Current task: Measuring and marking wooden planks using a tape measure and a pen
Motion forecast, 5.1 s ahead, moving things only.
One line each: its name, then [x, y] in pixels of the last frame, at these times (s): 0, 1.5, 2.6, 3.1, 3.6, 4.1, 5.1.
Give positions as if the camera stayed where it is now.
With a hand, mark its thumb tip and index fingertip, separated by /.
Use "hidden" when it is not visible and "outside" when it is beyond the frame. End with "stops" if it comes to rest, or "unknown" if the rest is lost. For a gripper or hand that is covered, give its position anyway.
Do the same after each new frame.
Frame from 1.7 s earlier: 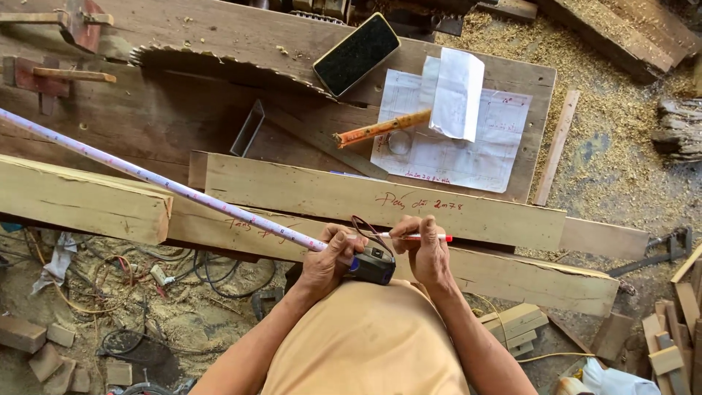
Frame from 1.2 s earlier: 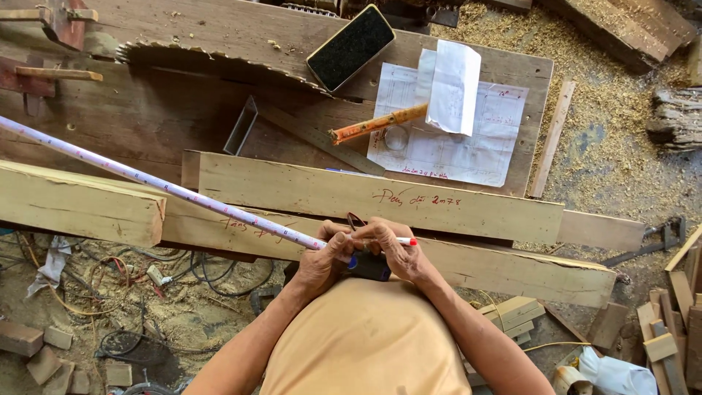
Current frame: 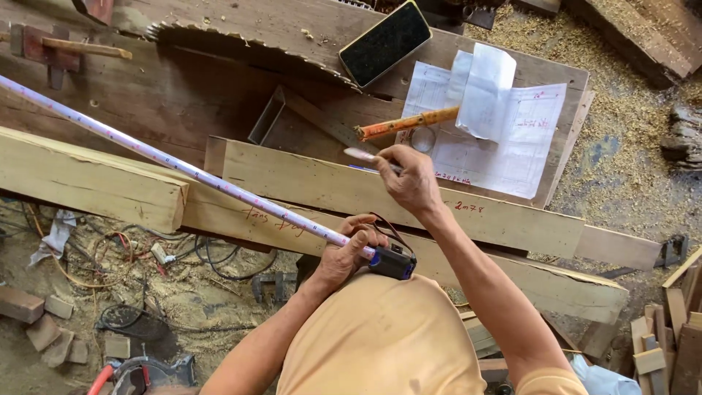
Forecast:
blue and black tape measure: [391, 263] [507, 283] [622, 357] outside outside [681, 339] [682, 325]
white marker pen with red tip: [371, 158] [325, 135] stops
left hand: [366, 229]/[374, 216] [305, 209]/[330, 236] [352, 222]/[352, 225] [286, 204]/[284, 197] [498, 280]/[500, 268] [592, 316]/[591, 313] [644, 316]/[636, 301]
right hand: [380, 158]/[382, 160] [487, 302]/[473, 282] [594, 334]/[582, 339] [662, 346]/[655, 351] [663, 337]/[670, 350] [644, 317]/[649, 328] [647, 317]/[652, 312]

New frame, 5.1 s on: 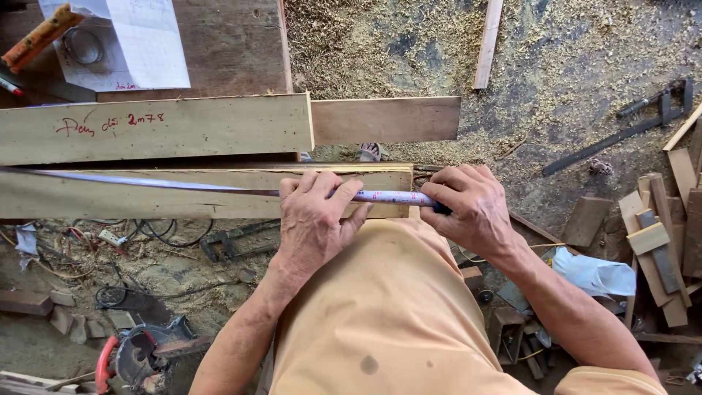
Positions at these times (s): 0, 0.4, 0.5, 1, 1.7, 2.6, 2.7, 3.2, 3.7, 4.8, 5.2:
left hand: [373, 204]/[362, 187] [379, 210]/[354, 204] [379, 211]/[353, 206] [376, 210]/[353, 205] [370, 212]/[351, 204] [368, 211]/[355, 201] [367, 211]/[356, 200] [356, 209]/[351, 188] [351, 208]/[349, 191] [382, 210]/[365, 175] [371, 208]/[367, 179]

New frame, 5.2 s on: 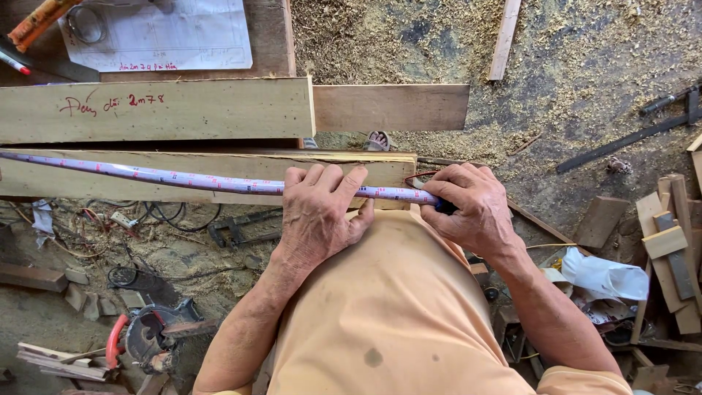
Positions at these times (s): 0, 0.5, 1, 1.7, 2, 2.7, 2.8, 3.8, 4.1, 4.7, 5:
left hand: [370, 199]/[365, 169] [371, 195]/[363, 174] [368, 195]/[364, 174] [355, 196]/[364, 178] [353, 197]/[362, 174] [355, 200]/[361, 175] [355, 200]/[361, 175] [341, 200]/[343, 170] [360, 203]/[353, 175] [364, 198]/[347, 182] [367, 198]/[344, 187]

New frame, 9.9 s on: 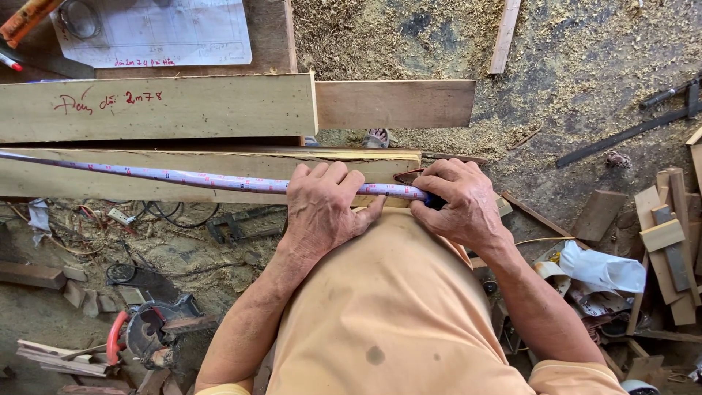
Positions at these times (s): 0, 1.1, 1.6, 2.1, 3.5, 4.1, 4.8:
blue and black tape measure: [437, 199] [436, 202] [437, 202] [439, 200] [437, 197] [436, 201] [483, 205]
left hand: [380, 197]/[354, 188] [359, 200]/[359, 183] [361, 195]/[364, 177] [335, 198]/[344, 168] [365, 193]/[364, 174] [366, 196]/[364, 178] [370, 200]/[368, 185]
right hand: [410, 197]/[417, 189] [409, 200]/[416, 192] [409, 200]/[415, 192] [413, 199]/[419, 191] [411, 197]/[416, 188] [412, 201]/[415, 191] [466, 212]/[458, 200]

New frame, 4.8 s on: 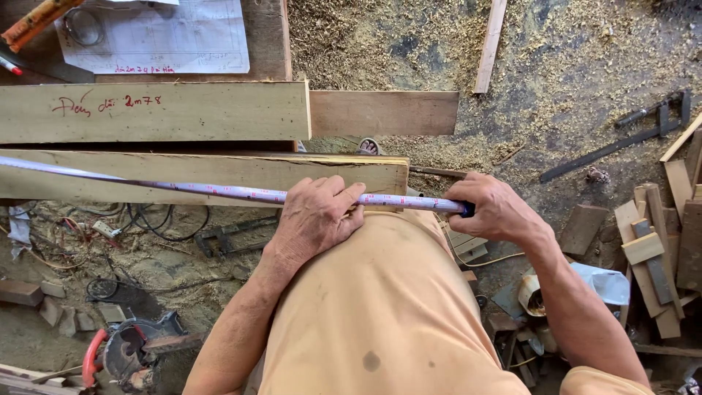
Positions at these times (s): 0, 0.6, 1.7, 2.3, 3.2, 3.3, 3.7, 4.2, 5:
blue and black tape measure: [468, 208] [454, 214] stops
left hand: [360, 202]/[359, 188] [352, 197]/[358, 179] [353, 192]/[348, 178] [352, 192]/[345, 183] stops
right hand: [452, 217]/[444, 205] [427, 219]/[432, 217] [428, 195]/[431, 205] [426, 193]/[429, 203] [427, 200]/[432, 206] stops

